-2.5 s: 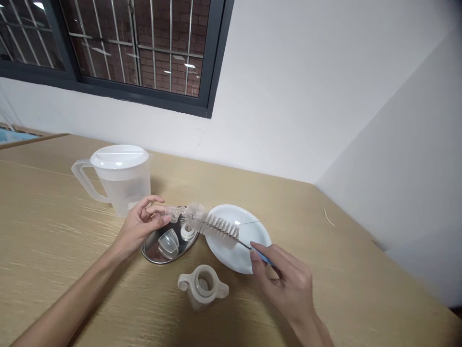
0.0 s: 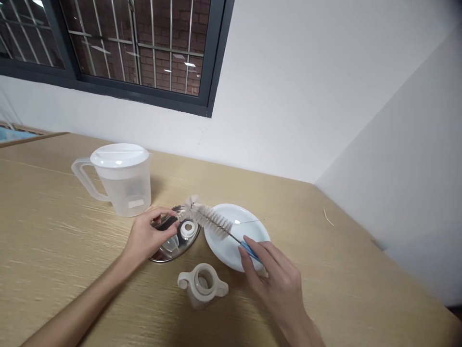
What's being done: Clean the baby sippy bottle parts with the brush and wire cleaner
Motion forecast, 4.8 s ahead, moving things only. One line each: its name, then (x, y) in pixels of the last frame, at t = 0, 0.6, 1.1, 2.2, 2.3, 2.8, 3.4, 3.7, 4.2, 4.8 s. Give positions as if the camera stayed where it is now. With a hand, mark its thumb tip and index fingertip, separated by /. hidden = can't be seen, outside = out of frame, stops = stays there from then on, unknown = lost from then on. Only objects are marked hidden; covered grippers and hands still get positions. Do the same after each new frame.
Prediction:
bottle brush with blue handle: (224, 229) (226, 230) (240, 224) (277, 212) (294, 208) (281, 228) (271, 253) stops
clear silicone nipple: (180, 215) (180, 217) (171, 214) hidden hidden hidden hidden hidden hidden hidden
thin wire cleaner: (243, 223) (243, 223) (243, 223) (243, 223) (243, 223) (243, 223) (243, 223) (243, 223) (240, 223) (281, 224)
left hand: (176, 223)/(176, 216) (176, 224)/(179, 217) (170, 219)/(168, 203) (167, 208)/(163, 220) (166, 208)/(163, 220) (165, 208)/(165, 215) (169, 210)/(167, 217) (168, 210)/(168, 220) (169, 214)/(169, 223) (172, 216)/(172, 218)
right hand: (245, 251)/(244, 241) (246, 250)/(245, 241) (257, 244)/(256, 238) (287, 235)/(286, 230) (299, 231)/(298, 229) (289, 239)/(287, 246) (277, 259)/(283, 269) (289, 225)/(284, 237) (270, 218)/(265, 222) (292, 219)/(284, 223)

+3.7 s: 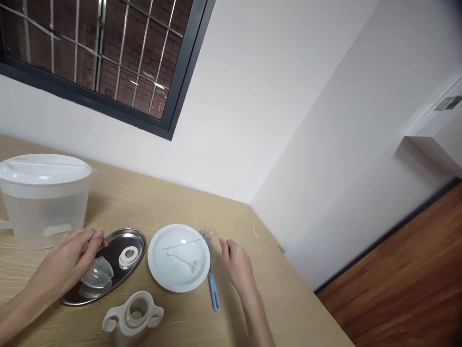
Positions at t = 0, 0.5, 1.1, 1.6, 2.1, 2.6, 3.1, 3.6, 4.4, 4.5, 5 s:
thin wire cleaner: (185, 243) (184, 243) (213, 239) (242, 229) (252, 232) (254, 231) (224, 226) (163, 216) (151, 224) stops
sippy straw with round disc: (183, 259) (183, 259) (183, 259) (183, 259) (189, 260) (178, 244) (136, 227) (130, 236) (131, 246) (131, 247) (134, 248)
left hand: (106, 234)/(104, 247) (107, 240)/(106, 250) (112, 241)/(111, 244) (180, 262)/(185, 247) (191, 279)/(199, 262) (190, 254)/(188, 241) (141, 235)/(139, 220) (129, 244)/(123, 230) (131, 255)/(126, 240) (131, 255)/(127, 240) (134, 257)/(131, 241)
right hand: (223, 240)/(220, 252) (212, 236)/(208, 240) (226, 235)/(222, 239) (252, 242)/(247, 243) (255, 243)/(250, 244) (257, 243)/(252, 243) (246, 239)/(244, 239) (212, 199)/(211, 205) (192, 203)/(191, 210) (191, 203)/(190, 211) (175, 206)/(175, 213)

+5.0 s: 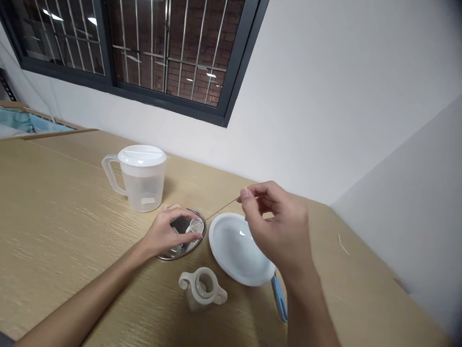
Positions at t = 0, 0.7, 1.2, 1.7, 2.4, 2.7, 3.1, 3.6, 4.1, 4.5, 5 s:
thin wire cleaner: (222, 208) (206, 209) (202, 209) (202, 209) (203, 207) (207, 207) (204, 207) (204, 209) (200, 212) (206, 208) (210, 206)
sippy straw with round disc: (196, 227) (198, 224) (197, 222) (188, 213) (187, 221) (187, 221) (189, 217) (192, 222) (190, 221) (187, 219) (186, 222)
left hand: (199, 235)/(196, 220) (200, 229)/(200, 218) (199, 228)/(197, 215) (195, 220)/(188, 209) (198, 231)/(183, 220) (198, 232)/(182, 220) (198, 228)/(186, 217) (201, 232)/(191, 220) (203, 231)/(191, 217) (197, 229)/(188, 216) (195, 231)/(191, 217)
right hand: (244, 192)/(243, 200) (213, 193)/(209, 199) (206, 197)/(202, 203) (197, 203)/(195, 207) (212, 196)/(209, 201) (217, 194)/(214, 198) (214, 195)/(211, 201) (210, 196)/(208, 203) (205, 199)/(199, 202) (216, 194)/(214, 201) (224, 192)/(221, 199)

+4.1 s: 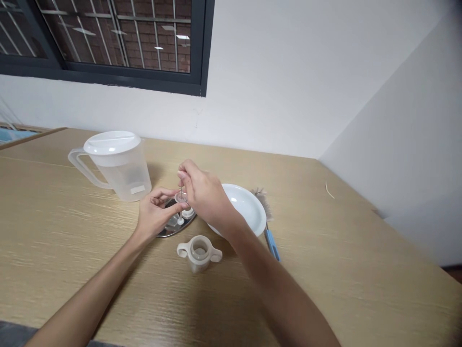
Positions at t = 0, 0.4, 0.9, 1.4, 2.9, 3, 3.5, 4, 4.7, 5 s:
thin wire cleaner: (181, 187) (185, 181) (188, 178) (216, 167) hidden hidden (176, 185) (200, 170) (190, 179) (183, 180)
sippy straw with round disc: (181, 200) (178, 199) (177, 202) (180, 204) (176, 195) (171, 193) (175, 200) (180, 205) (178, 201) (178, 200)
left hand: (189, 205)/(177, 195) (184, 204)/(174, 194) (183, 207)/(176, 195) (186, 210)/(178, 198) (183, 203)/(171, 194) (180, 199)/(168, 191) (180, 208)/(169, 198) (183, 210)/(174, 203) (183, 208)/(175, 197) (183, 209)/(174, 199)
right hand: (183, 173)/(178, 178) (193, 166)/(192, 173) (198, 162)/(198, 169) (249, 130)/(248, 140) (176, 179)/(174, 186) (174, 184)/(172, 191) (186, 167)/(184, 174) (236, 134)/(231, 144) (215, 148)/(211, 156) (200, 158)/(194, 166)

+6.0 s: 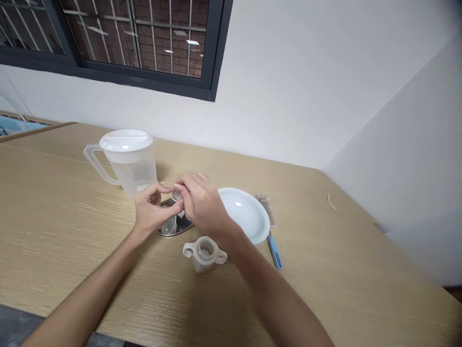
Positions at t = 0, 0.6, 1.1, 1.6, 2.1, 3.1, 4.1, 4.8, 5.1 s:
thin wire cleaner: (186, 189) (187, 189) (195, 183) (194, 184) (193, 185) (178, 193) (182, 193) (183, 191) (184, 190)
sippy straw with round disc: (177, 197) (184, 200) (185, 203) (185, 203) (185, 202) (181, 198) (181, 201) (177, 194) (176, 193)
left hand: (182, 200)/(170, 195) (189, 208)/(175, 203) (191, 208)/(178, 204) (191, 208)/(178, 205) (191, 207)/(177, 202) (185, 203)/(173, 198) (187, 205)/(176, 201) (185, 197)/(171, 197) (184, 198)/(171, 195)
right hand: (180, 186)/(175, 192) (197, 173)/(190, 182) (221, 163)/(213, 166) (224, 160)/(219, 162) (223, 163)/(217, 165) (182, 183)/(179, 190) (184, 179)/(182, 188) (181, 182)/(181, 192) (181, 183)/(179, 191)

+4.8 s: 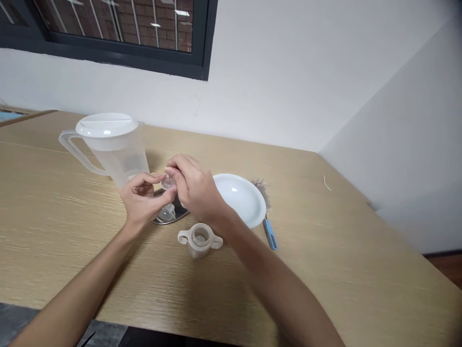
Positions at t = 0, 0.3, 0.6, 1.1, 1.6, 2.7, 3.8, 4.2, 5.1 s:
thin wire cleaner: (172, 177) (173, 176) (173, 175) (183, 167) (193, 163) (171, 176) (178, 168) (225, 140) (251, 130)
sippy straw with round disc: (168, 182) (167, 181) (174, 188) (177, 190) (177, 188) (172, 187) (172, 186) (169, 181) (176, 182)
left hand: (176, 185)/(162, 185) (176, 186)/(162, 183) (181, 193)/(167, 187) (183, 197)/(169, 192) (182, 196)/(169, 188) (179, 192)/(165, 186) (180, 192)/(164, 188) (175, 186)/(163, 181) (180, 187)/(176, 179)
right hand: (170, 169)/(170, 179) (170, 169)/(168, 178) (179, 158)/(175, 170) (206, 137)/(198, 150) (229, 128)/(221, 139) (175, 162)/(172, 172) (196, 152)/(191, 164) (297, 92)/(277, 102) (333, 85)/(319, 97)

